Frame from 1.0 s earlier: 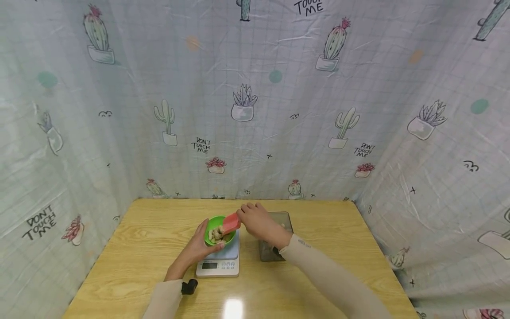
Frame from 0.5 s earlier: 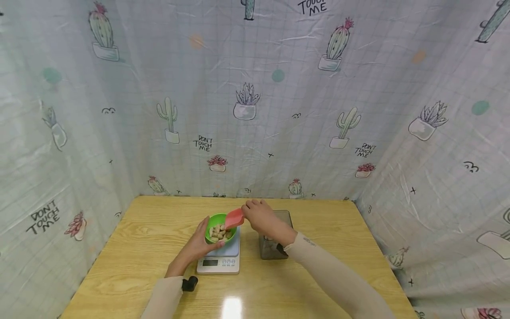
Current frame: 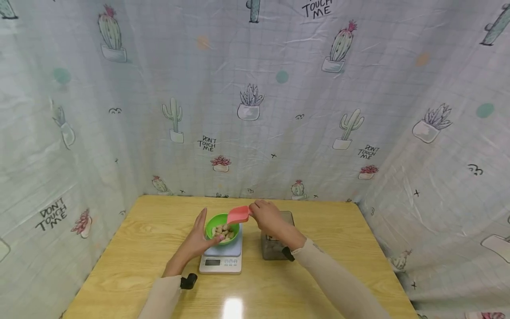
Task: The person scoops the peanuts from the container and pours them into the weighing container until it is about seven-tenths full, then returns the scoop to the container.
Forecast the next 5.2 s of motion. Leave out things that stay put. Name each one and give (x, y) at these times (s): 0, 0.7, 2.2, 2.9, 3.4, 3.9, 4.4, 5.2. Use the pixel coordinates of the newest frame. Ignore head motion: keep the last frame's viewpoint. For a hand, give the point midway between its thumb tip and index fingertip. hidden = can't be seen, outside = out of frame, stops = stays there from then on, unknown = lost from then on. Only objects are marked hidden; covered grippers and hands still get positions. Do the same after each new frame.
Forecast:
red plastic scoop: (239, 214) (261, 204) (289, 217) (285, 222) (282, 225) (280, 229) (281, 230) (277, 231)
right hand: (248, 215) (271, 206) (301, 218) (291, 218) (287, 221) (284, 226) (286, 227) (280, 232)

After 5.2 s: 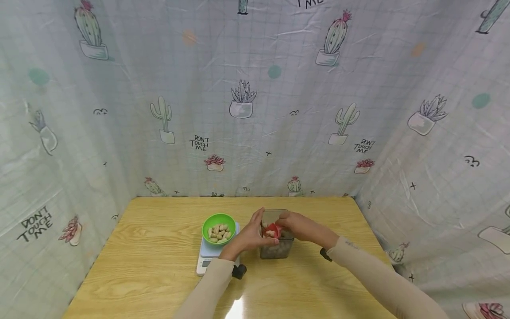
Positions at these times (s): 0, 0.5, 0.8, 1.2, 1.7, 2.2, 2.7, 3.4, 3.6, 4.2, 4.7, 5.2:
red plastic scoop: (273, 230) (273, 229) (275, 227) (278, 224) (281, 223) (285, 218) (281, 208) (266, 204) (260, 205) (242, 210) (233, 216) (232, 217)
left hand: (270, 223) (269, 224) (269, 224) (270, 225) (269, 225) (269, 221) (260, 213) (236, 212) (227, 215) (214, 225) (211, 231) (212, 232)
right hand: (277, 231) (279, 230) (281, 227) (287, 224) (291, 224) (295, 219) (290, 210) (275, 206) (269, 206) (251, 209) (242, 215) (239, 215)

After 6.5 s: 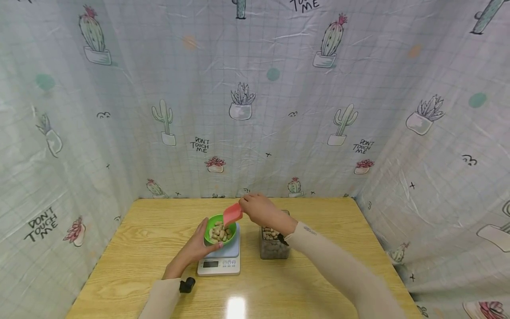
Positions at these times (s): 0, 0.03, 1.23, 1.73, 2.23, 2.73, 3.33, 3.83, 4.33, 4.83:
red plastic scoop: (233, 214) (233, 214) (265, 206) (281, 208) (279, 219) (278, 224) (273, 229) stops
left hand: (212, 231) (212, 231) (230, 218) (249, 217) (266, 224) stops
right hand: (240, 210) (240, 210) (275, 207) (292, 208) (288, 218) (285, 220) (278, 227) stops

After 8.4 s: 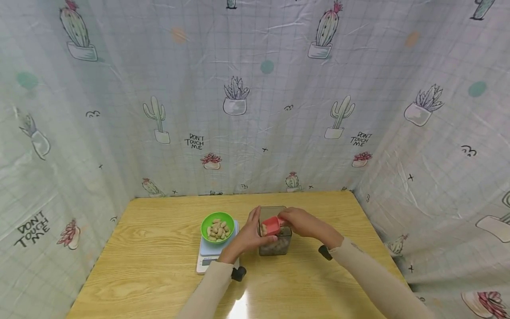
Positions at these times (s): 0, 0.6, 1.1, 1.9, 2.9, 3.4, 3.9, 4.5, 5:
red plastic scoop: (272, 225) (277, 220) (281, 213) (269, 202) (238, 207) (232, 217) (233, 216) (237, 205) (260, 204)
right hand: (279, 224) (285, 221) (290, 215) (278, 204) (247, 206) (239, 214) (240, 212) (246, 202) (271, 204)

